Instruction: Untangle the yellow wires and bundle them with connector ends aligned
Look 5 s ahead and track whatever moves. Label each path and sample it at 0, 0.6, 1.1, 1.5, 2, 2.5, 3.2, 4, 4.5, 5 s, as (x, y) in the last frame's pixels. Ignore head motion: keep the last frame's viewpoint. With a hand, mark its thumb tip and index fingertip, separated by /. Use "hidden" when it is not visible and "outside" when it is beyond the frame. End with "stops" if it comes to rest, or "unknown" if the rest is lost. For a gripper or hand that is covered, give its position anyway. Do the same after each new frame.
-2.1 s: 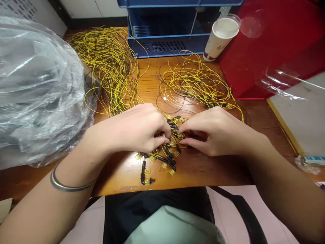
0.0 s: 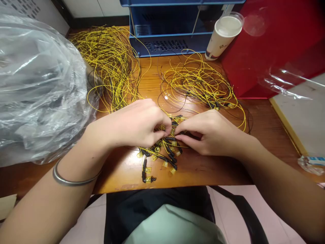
right hand: (179, 137)/(178, 139) (180, 137)/(177, 139) (177, 134)/(175, 135) (176, 133)/(172, 132) (178, 139)/(174, 138) (181, 135)/(177, 135) (180, 130)/(177, 125) (180, 130)/(177, 130) (178, 131)/(176, 129) (176, 128)/(176, 126)

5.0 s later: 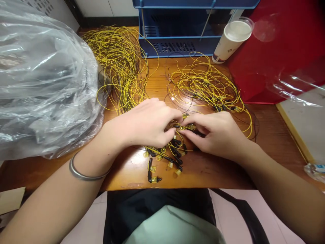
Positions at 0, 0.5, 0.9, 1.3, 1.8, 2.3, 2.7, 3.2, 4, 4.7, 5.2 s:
left hand: (172, 129)/(169, 130) (163, 121)/(167, 124) (164, 126)/(166, 133) (165, 128)/(166, 130) (164, 130)/(168, 133) (159, 121)/(164, 124) (156, 116)/(161, 120) (159, 119)/(162, 123) (157, 120)/(160, 125) (158, 120)/(161, 125) (160, 121)/(161, 125)
right hand: (183, 129)/(182, 127) (184, 131)/(184, 130) (179, 135)/(177, 139) (179, 132)/(177, 135) (175, 135)/(174, 135) (179, 134)/(175, 133) (179, 136)/(177, 136) (178, 130)/(177, 126) (168, 126)/(171, 125) (174, 132)/(173, 137) (173, 128)/(171, 126)

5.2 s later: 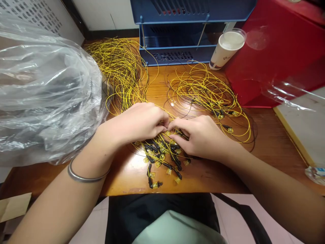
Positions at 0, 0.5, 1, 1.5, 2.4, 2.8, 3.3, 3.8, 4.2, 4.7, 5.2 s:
left hand: (160, 127)/(162, 130) (162, 124)/(162, 129) (163, 126)/(158, 131) (163, 119)/(159, 122) (154, 119)/(159, 120) (156, 122)/(158, 125) (156, 123)/(161, 126) (159, 120)/(161, 123) (157, 122)/(160, 124) stops
right hand: (174, 133)/(171, 131) (174, 128)/(172, 127) (176, 128)/(175, 126) (184, 121)/(180, 121) (181, 124)/(176, 121) (181, 126)/(180, 124) (180, 127)/(177, 124) (181, 126)/(178, 123) (184, 126)/(179, 124) (184, 123)/(178, 119) (185, 122)/(179, 119)

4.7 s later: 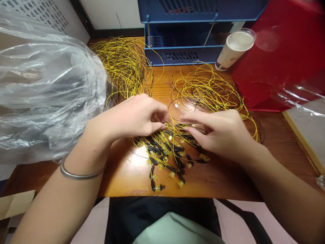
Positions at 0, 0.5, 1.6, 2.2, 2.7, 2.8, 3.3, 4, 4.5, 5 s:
left hand: (161, 124)/(163, 126) (163, 125)/(165, 126) (164, 125)/(161, 126) (178, 125)/(176, 127) (178, 125)/(174, 127) (177, 126)/(176, 127) (182, 127)/(182, 125) (183, 128)/(177, 128) (182, 134)/(178, 132) (182, 122)/(180, 119)
right hand: (188, 125)/(183, 121) (189, 124)/(184, 121) (187, 126)/(182, 123) (194, 124)/(186, 125) (192, 130)/(189, 130) (191, 131)/(187, 130) (193, 125)/(190, 125) (193, 126)/(188, 127) (200, 124)/(193, 124) (198, 121)/(190, 119)

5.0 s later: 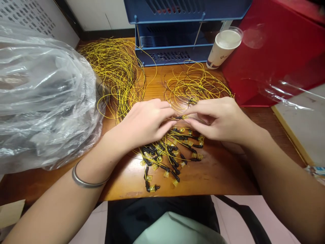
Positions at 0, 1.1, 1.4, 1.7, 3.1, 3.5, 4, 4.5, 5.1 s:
single yellow wire with black connector: hidden hidden hidden hidden (188, 130) (199, 124) (194, 129) (191, 122) (192, 122)
left hand: (174, 121)/(173, 119) (177, 125)/(174, 127) (176, 126)/(174, 127) (175, 125)/(173, 126) (186, 136)/(182, 136) (185, 141)/(182, 140) (187, 130)/(189, 124) (188, 125)/(182, 123) (189, 125)/(182, 124)
right hand: (190, 120)/(183, 118) (196, 129)/(194, 132) (200, 130)/(190, 133) (196, 132)/(189, 132) (190, 129)/(190, 131) (205, 127)/(200, 125) (196, 136)/(197, 133) (197, 128)/(195, 124) (197, 126)/(195, 124)

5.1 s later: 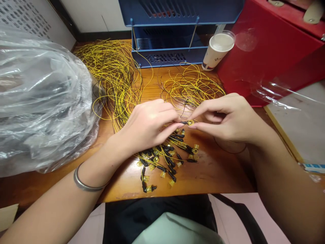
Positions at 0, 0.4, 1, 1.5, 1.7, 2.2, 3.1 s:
single yellow wire with black connector: (187, 123) (199, 121) (212, 118) (203, 120) (197, 115) (188, 110) (187, 112)
left hand: (184, 126)/(177, 125) (185, 142)/(180, 140) (178, 129)/(174, 131) (186, 117)/(180, 117) (191, 116)/(179, 121) (179, 111)/(169, 118) (182, 116)/(175, 121)

